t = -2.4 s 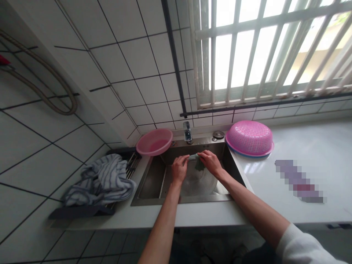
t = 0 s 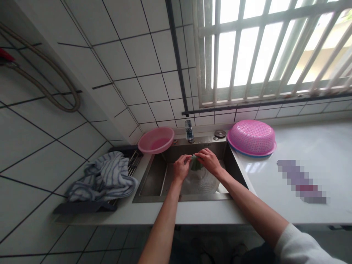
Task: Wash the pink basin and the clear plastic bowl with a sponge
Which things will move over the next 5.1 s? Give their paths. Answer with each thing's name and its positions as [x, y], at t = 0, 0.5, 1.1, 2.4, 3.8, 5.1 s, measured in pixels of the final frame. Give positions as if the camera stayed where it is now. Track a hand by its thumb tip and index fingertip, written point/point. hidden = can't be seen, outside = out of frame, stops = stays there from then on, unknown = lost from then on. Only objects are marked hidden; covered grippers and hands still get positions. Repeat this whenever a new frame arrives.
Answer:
green sponge: [196, 162] [198, 162] [199, 159] [203, 153] [197, 161] [198, 161]
right hand: [198, 158]/[194, 156] [200, 156]/[197, 153] [199, 157]/[195, 155] [205, 153]/[201, 151] [198, 159]/[194, 156] [198, 157]/[195, 154]

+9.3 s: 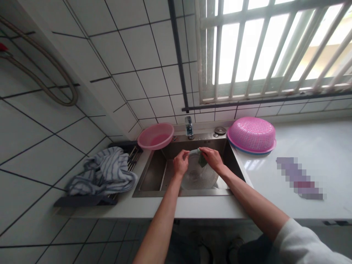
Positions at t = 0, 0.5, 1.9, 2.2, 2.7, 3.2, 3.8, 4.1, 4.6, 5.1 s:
green sponge: [202, 158] [197, 156] [201, 159] [202, 153] [207, 151] [205, 153] [201, 153] [206, 157] [202, 154] [200, 152]
right hand: [202, 153]/[197, 149] [200, 154]/[195, 151] [202, 152]/[197, 148] [204, 151]/[198, 147] [209, 148]/[204, 144] [207, 150]/[201, 146] [204, 152]/[198, 148] [205, 151]/[201, 146] [203, 152]/[199, 148] [204, 152]/[200, 149]

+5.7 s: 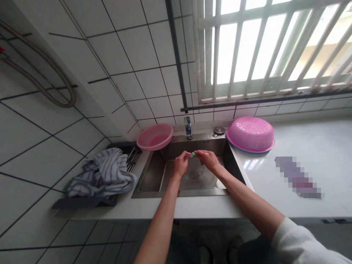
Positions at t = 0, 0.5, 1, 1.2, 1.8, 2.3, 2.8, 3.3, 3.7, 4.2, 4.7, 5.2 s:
green sponge: [199, 158] [203, 158] [197, 155] [203, 151] [196, 154] stops

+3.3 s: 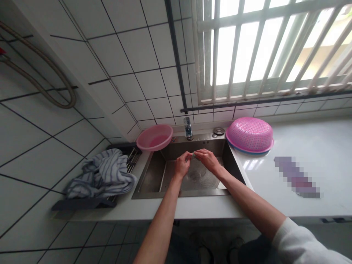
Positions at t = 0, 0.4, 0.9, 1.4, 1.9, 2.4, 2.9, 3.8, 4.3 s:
green sponge: [195, 155] [195, 156] [195, 156] [198, 154] [195, 154] [195, 156] [202, 152] [202, 151] [196, 155]

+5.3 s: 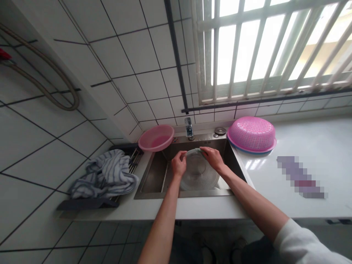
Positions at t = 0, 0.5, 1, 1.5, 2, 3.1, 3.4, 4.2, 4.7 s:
green sponge: [201, 152] [198, 154] [197, 155] [201, 158] [203, 152] [203, 156] [197, 157] [196, 156] [203, 157]

